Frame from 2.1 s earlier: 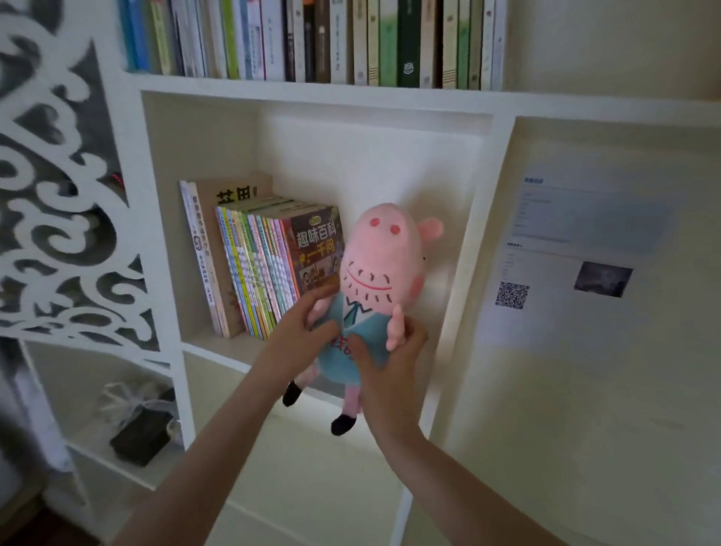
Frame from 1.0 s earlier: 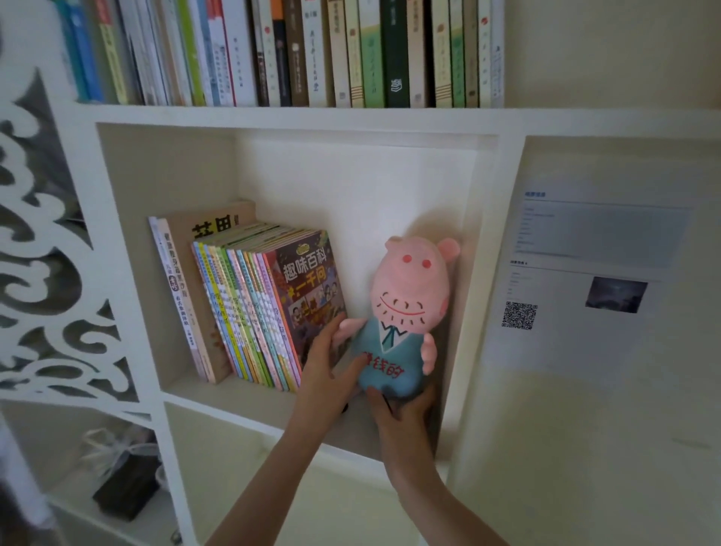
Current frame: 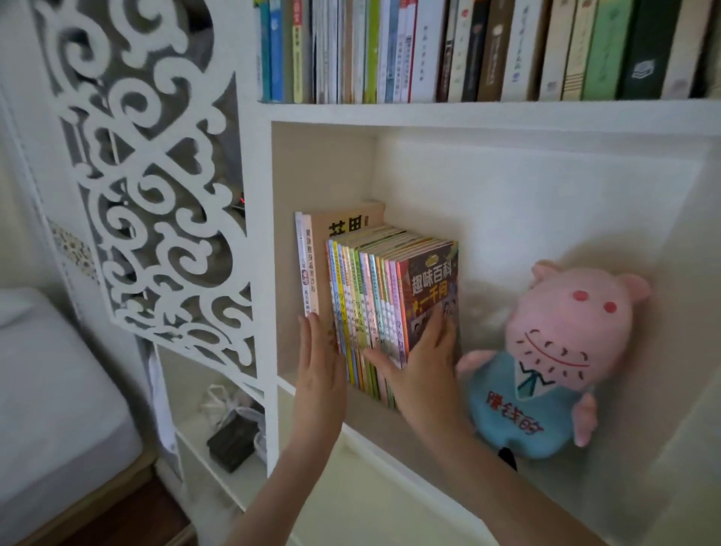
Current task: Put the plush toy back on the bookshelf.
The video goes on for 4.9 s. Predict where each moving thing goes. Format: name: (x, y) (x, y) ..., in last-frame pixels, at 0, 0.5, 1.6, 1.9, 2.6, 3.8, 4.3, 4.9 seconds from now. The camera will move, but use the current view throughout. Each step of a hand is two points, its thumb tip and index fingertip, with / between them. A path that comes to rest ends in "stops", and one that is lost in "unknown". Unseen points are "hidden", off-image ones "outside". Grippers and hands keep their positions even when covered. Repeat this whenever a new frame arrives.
bunch of thin colorful children's books: (389, 310) (383, 312) (381, 313) (382, 307) (377, 303) (374, 296) stops
left hand: (340, 346)/(318, 308) (342, 353)/(307, 310) (389, 389)/(305, 329) (386, 374)/(303, 331) (386, 386)/(305, 317) (399, 362)/(327, 308) (403, 382)/(321, 314) (405, 379)/(329, 312)
right hand: (363, 343)/(437, 298) (368, 344)/(429, 298) (379, 407)/(429, 331) (372, 396)/(419, 330) (362, 378)/(418, 303) (356, 337)/(415, 275) (357, 361)/(423, 299) (352, 317)/(427, 250)

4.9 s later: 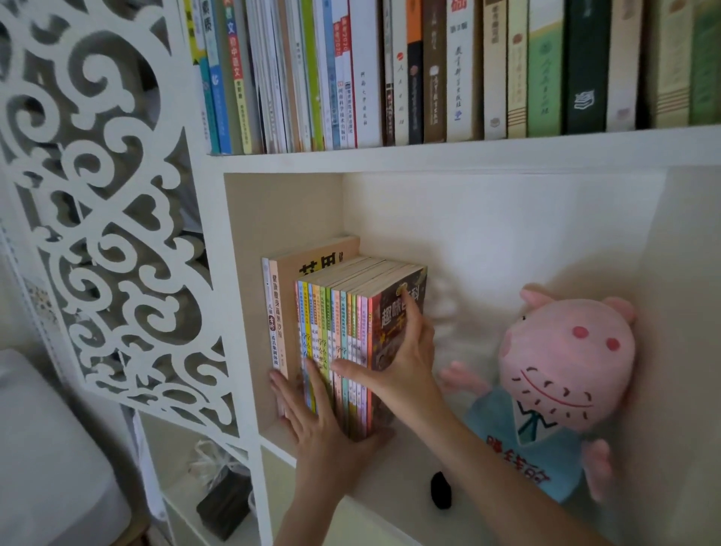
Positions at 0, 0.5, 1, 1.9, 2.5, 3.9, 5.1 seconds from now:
left hand: (395, 426)/(308, 360) (392, 411)/(302, 362) (391, 403)/(306, 360) (392, 400)/(309, 354) (417, 445)/(353, 376) (380, 431)/(320, 390) (363, 382)/(321, 372)
right hand: (329, 367)/(403, 285) (331, 350)/(404, 269) (333, 345)/(386, 271) (336, 357)/(417, 277) (349, 349)/(399, 282) (345, 336)/(393, 276) (350, 321)/(361, 273)

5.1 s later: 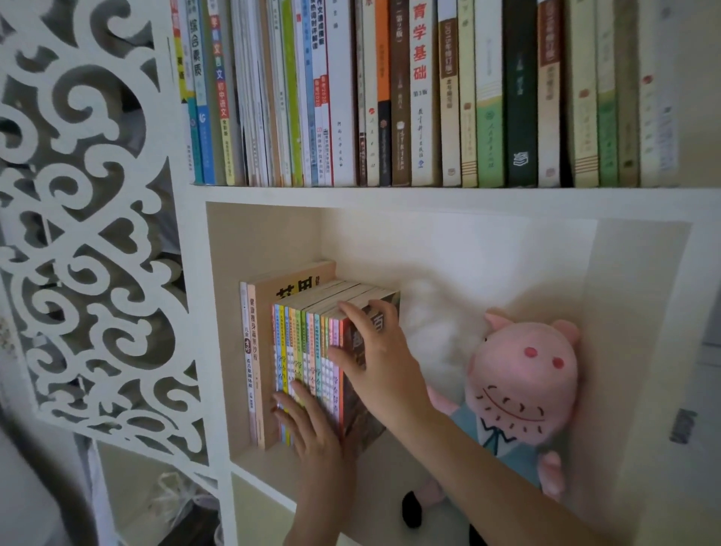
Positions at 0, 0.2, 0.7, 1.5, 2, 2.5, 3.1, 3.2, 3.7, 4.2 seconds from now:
left hand: (337, 403)/(296, 394) (359, 410)/(290, 373) (349, 420)/(300, 370) (347, 425)/(307, 378) (354, 434)/(299, 384) (354, 457)/(295, 396) (367, 442)/(310, 402) (353, 461)/(303, 404) (314, 443)/(257, 394) (310, 449)/(254, 404)
right hand: (325, 343)/(337, 297) (322, 360)/(365, 292) (329, 375)/(382, 299) (331, 345)/(351, 289) (329, 355)/(381, 294) (333, 390)/(376, 324) (325, 364)/(352, 315) (325, 367)/(356, 316) (322, 371)/(368, 301) (319, 362)/(363, 299)

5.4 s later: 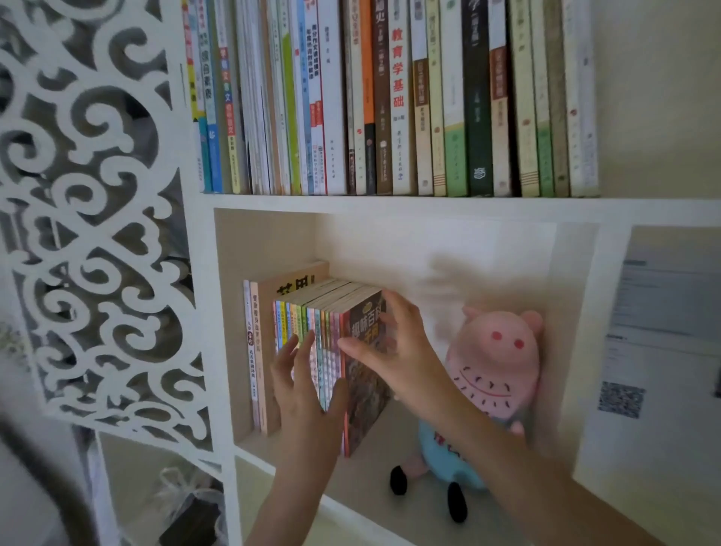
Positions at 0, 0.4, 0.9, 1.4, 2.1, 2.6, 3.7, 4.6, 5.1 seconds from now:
bunch of thin colorful children's books: (332, 358) (361, 344) stops
left hand: (339, 380)/(317, 333) (369, 248)/(383, 181) (503, 172)/(406, 48) (473, 178)/(367, 53) (397, 166)/(278, 85) (284, 132)/(217, 106) (485, 106)/(431, 16) (525, 75)/outside (467, 7)/outside
right hand: (337, 343)/(365, 291) (436, 256)/(408, 210) (514, 192)/(522, 136) (500, 191)/(532, 113) (435, 188)/(395, 59) (356, 179)/(316, 121) (483, 176)/(578, 46) (478, 148)/outside (479, 44)/outside

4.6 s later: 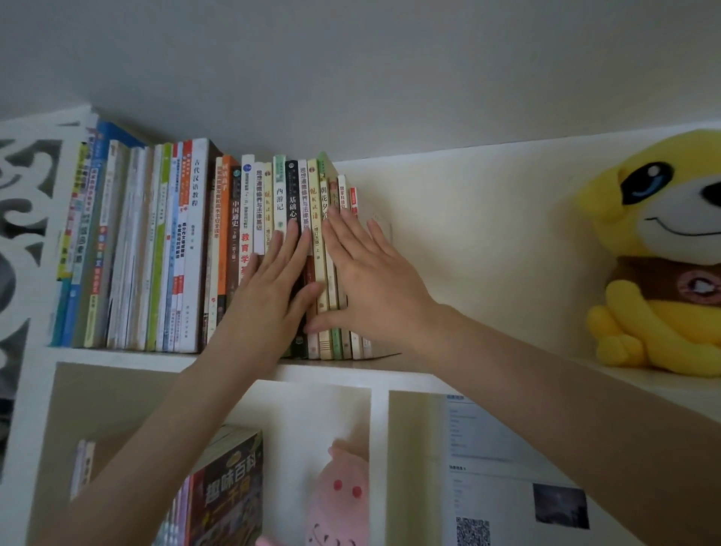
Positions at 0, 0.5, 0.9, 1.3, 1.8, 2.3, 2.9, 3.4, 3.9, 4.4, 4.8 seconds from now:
yellow dog plush toy: (665, 259) (665, 259) (665, 259) (665, 259) (665, 259) (665, 259) (665, 259) (665, 259) (665, 259) (665, 259) (642, 254)
left hand: (322, 277)/(307, 223) (281, 234)/(272, 190) (265, 224)/(245, 187) (245, 272)/(192, 205) (245, 339)/(192, 252) (122, 333)/(90, 314) (88, 333)/(66, 305) (198, 380)/(206, 337) unknown
right hand: (297, 321)/(324, 209) (286, 259)/(298, 184) (291, 224)/(298, 177) (275, 312)/(283, 211) (289, 342)/(277, 253) (172, 375)/(177, 328) (126, 359)/(131, 319) (219, 425)/(208, 355) (355, 418)/(371, 362) outside outside

